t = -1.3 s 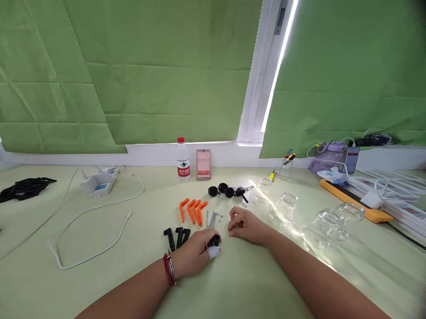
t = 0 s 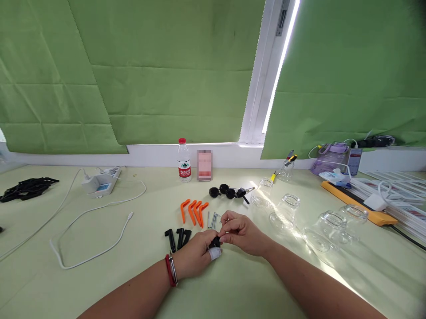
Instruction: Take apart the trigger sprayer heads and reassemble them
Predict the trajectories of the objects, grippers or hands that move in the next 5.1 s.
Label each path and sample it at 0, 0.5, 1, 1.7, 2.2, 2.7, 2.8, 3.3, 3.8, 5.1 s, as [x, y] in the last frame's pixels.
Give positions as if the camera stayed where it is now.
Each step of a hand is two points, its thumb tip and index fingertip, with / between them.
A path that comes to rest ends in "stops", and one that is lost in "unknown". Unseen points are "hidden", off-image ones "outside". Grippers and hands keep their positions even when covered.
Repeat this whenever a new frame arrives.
black L-shaped plastic sprayer nozzle: [215, 242] [215, 242] [215, 242] [215, 243] [215, 243] [216, 242] [216, 242] [216, 242] [215, 243] [222, 249]
small metal spring: hidden hidden hidden [235, 229] [231, 226] [224, 231] [222, 233] [220, 234] hidden hidden
left hand: [218, 251]/[219, 251] [218, 251]/[219, 252] [219, 251]/[220, 251] [219, 251]/[220, 252] [219, 251]/[220, 252] [219, 251]/[220, 252] [219, 251]/[219, 252] [219, 251]/[219, 251] [221, 252]/[225, 249] [190, 222]/[187, 225]
right hand: [220, 240]/[217, 238] [220, 241]/[217, 239] [220, 241]/[218, 238] [232, 219]/[230, 215] [234, 229]/[227, 225] [226, 225]/[221, 222] [225, 228]/[220, 225] [224, 232]/[219, 231] [223, 241]/[215, 241] [224, 238]/[222, 236]

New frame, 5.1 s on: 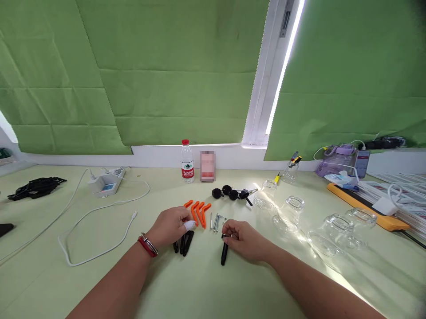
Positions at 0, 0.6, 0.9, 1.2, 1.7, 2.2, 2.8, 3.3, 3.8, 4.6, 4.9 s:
black L-shaped plastic sprayer nozzle: [225, 251] [230, 252] [232, 251] [227, 255] [230, 254] hidden hidden hidden hidden [257, 220] [257, 220]
bunch of three black sprayer nozzles: [183, 244] [184, 243] [193, 248] [212, 255] [216, 254] [210, 268] [244, 244] [245, 226] [243, 220] [246, 218] [246, 218]
black sprayer cap with dip tube: [244, 194] [244, 194] [244, 194] [244, 194] [244, 194] [244, 194] [244, 194] [244, 194] [244, 194] [244, 194] [238, 184]
left hand: [193, 222]/[190, 226] [181, 277]/[193, 236] [191, 278]/[199, 241] [211, 279]/[213, 247] [215, 279]/[219, 242] unknown
right hand: [227, 240]/[225, 238] [231, 239]/[230, 239] [231, 238]/[231, 239] [225, 243]/[229, 242] [228, 238]/[231, 240] [214, 290]/[198, 254] [245, 256]/[232, 233] [244, 232]/[233, 216] [245, 223]/[237, 209] [251, 203]/[249, 202] [243, 193]/[243, 197]

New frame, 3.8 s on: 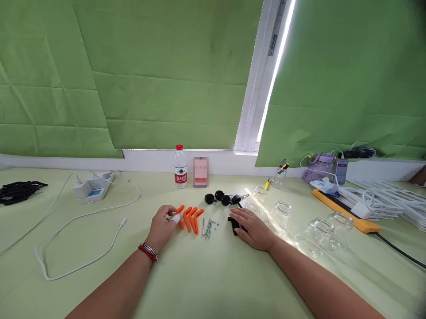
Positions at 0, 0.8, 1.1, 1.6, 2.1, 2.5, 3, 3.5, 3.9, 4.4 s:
black sprayer cap with dip tube: [236, 199] [236, 199] [231, 189] [164, 213] [166, 215] [182, 228] [192, 235] [196, 238] [198, 234] [203, 241]
orange trigger lever: [196, 217] [196, 217] [196, 217] [195, 220] [201, 210] [228, 212] [230, 228] [228, 233] [225, 234] [217, 239]
left hand: [179, 216]/[177, 212] [177, 215]/[175, 211] [179, 212]/[176, 209] [174, 207]/[171, 206] [179, 211]/[173, 210] [195, 227]/[192, 227] [205, 241]/[202, 237] [208, 251]/[205, 238] [209, 247]/[206, 232] [214, 255]/[212, 238]
right hand: [237, 228]/[230, 215] [243, 208]/[241, 208] [235, 199]/[235, 203] [193, 219]/[196, 227] [202, 215]/[203, 220] [232, 220]/[232, 226] [234, 236]/[236, 239] [232, 235]/[234, 245] [229, 237]/[232, 245] [221, 238]/[227, 250]

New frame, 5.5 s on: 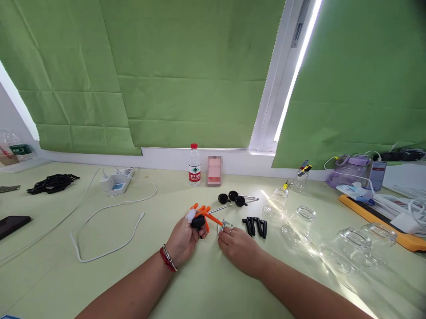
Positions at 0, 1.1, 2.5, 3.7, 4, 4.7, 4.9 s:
black sprayer cap with dip tube: [198, 222] [201, 224] [202, 225] [215, 236] [222, 247] [214, 233] [208, 226]
orange trigger lever: [208, 215] [209, 217] [210, 219] [212, 230] [218, 239] [219, 223] [212, 215]
left hand: [198, 207]/[202, 217] [199, 209]/[204, 219] [201, 210]/[205, 220] [212, 220]/[220, 229] [224, 239]/[228, 250] [218, 230]/[221, 232] [215, 223]/[217, 224]
right hand: [223, 244]/[221, 244] [224, 246]/[221, 247] [223, 255]/[221, 256] [217, 250]/[209, 234] [223, 258]/[213, 248] [265, 212]/[268, 220] [263, 219]/[269, 225]

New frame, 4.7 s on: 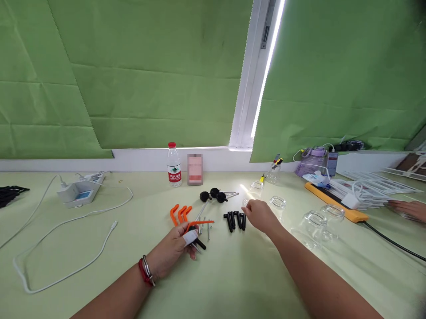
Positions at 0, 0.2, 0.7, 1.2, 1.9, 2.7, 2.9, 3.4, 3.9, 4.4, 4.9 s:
black L-shaped plastic sprayer nozzle: [244, 222] [243, 221] [246, 209] [211, 237] [207, 233] [204, 236] [206, 237] [204, 244] [204, 250] [205, 255] [204, 254]
black sprayer cap with dip tube: [193, 234] [187, 228] [184, 226] [185, 227] [186, 225] [187, 226] [187, 226] [192, 216] [193, 218] [195, 221] [195, 223]
orange trigger lever: [198, 223] [191, 215] [188, 213] [191, 213] [190, 213] [191, 214] [191, 214] [189, 216] hidden hidden hidden
left hand: [197, 230]/[201, 232] [194, 224]/[197, 224] [190, 220]/[192, 221] [190, 219]/[195, 221] [198, 236]/[196, 226] [199, 235]/[197, 222] [196, 234]/[186, 209] [207, 253]/[190, 205] [209, 261]/[192, 206] [213, 272]/[197, 209] [213, 271]/[202, 213]
right hand: [243, 206]/[246, 213] [242, 213]/[248, 218] [247, 211]/[247, 214] [212, 240]/[208, 242] [210, 235]/[204, 234] [208, 239]/[196, 232] [206, 239]/[196, 235] [201, 239]/[198, 236] [203, 243]/[199, 238] stops

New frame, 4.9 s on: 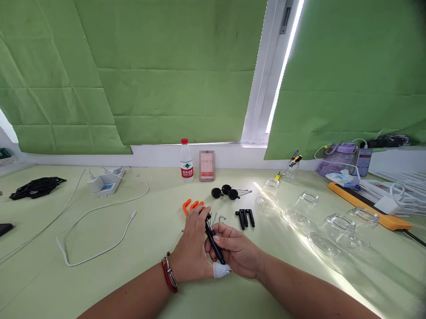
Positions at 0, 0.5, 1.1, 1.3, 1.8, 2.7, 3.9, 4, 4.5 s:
black L-shaped plastic sprayer nozzle: [216, 248] [216, 248] [204, 233] hidden hidden [209, 246] [211, 253] stops
black sprayer cap with dip tube: [208, 217] [208, 219] [197, 223] [199, 230] [201, 233] [204, 228] [207, 236] stops
orange trigger lever: hidden hidden [196, 211] [188, 243] [188, 245] [205, 220] hidden hidden hidden
left hand: [224, 265]/[214, 208] [222, 261]/[214, 208] [215, 239]/[202, 205] [206, 229]/[204, 215] [205, 230]/[205, 218] [218, 263]/[209, 214] [221, 277]/[216, 222] [221, 279]/[216, 222] [222, 274]/[216, 223]
right hand: [216, 237]/[212, 235] [214, 242]/[208, 231] [227, 215]/[226, 215] [233, 220]/[229, 222] [227, 223]/[225, 230] [221, 233]/[217, 233] [217, 248]/[214, 251] [217, 248]/[215, 251] [220, 246]/[214, 249]

